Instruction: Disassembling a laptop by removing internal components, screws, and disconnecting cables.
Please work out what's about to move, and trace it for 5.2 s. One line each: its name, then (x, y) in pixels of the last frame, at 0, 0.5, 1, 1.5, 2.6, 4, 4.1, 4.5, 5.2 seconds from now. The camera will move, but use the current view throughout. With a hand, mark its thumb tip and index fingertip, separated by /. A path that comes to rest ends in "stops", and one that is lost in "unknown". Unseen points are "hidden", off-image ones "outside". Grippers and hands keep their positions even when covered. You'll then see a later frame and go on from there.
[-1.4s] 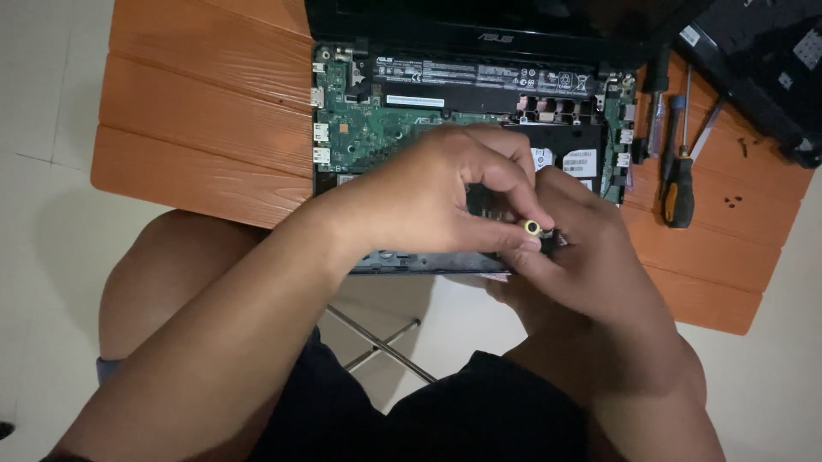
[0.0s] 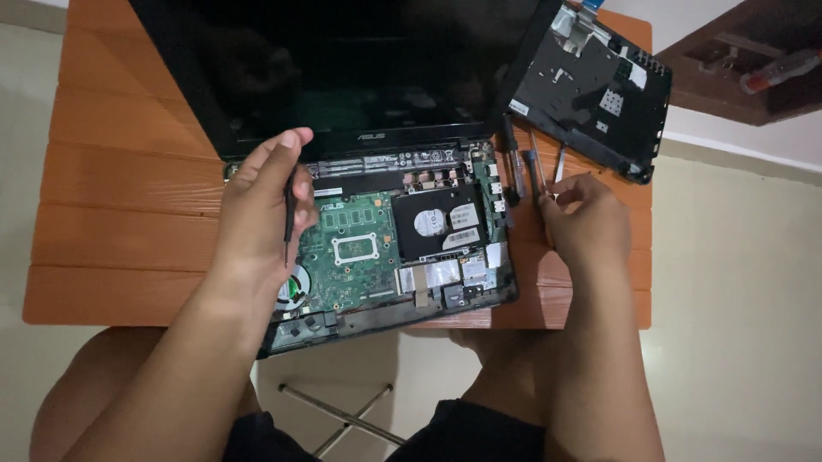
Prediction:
thin black screwdriver with yellow cap: (289, 212) (292, 215) (297, 214) (294, 215) (321, 225) hidden hidden (355, 198) (355, 198)
clear-handled screwdriver: (516, 164) (516, 164) (516, 164) (517, 179) (556, 197) (506, 180) (486, 180) (483, 158) (443, 208)
left hand: (292, 138)/(310, 132) (297, 142)/(314, 135) (302, 143)/(317, 135) (301, 142)/(316, 134) (356, 168)/(362, 159) (464, 326)/(449, 246) (478, 356)/(481, 292) (467, 398)/(440, 398) (483, 388)/(461, 384)
right hand: (541, 200)/(552, 192) (531, 198)/(530, 193) (514, 222)/(516, 213) (521, 219)/(533, 215) (603, 158)/(577, 176) (490, 186)/(493, 205) (475, 191)/(482, 205) (488, 171)/(486, 178) (438, 200)/(432, 207)

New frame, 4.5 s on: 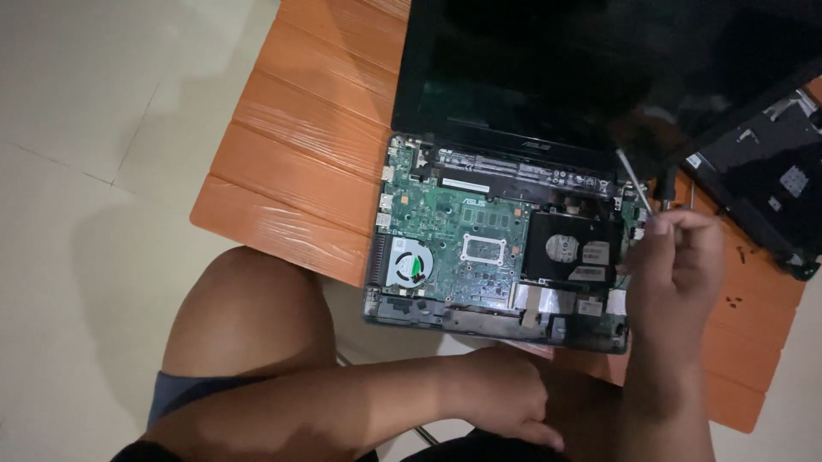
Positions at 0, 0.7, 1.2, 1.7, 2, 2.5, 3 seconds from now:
clear-handled screwdriver: (645, 203) (582, 240) (581, 252) (564, 265) (562, 264) (573, 262) (573, 266)
left hand: (555, 438)/(514, 424) (577, 435)/(545, 420) (576, 427)/(548, 414) (586, 425)/(544, 410) (585, 426)/(553, 413) stops
right hand: (663, 221)/(653, 227) (594, 233)/(584, 238) (570, 240)/(552, 246) (563, 249)/(532, 258) (561, 252)/(529, 259) (568, 244)/(546, 257) (560, 248)/(538, 259)

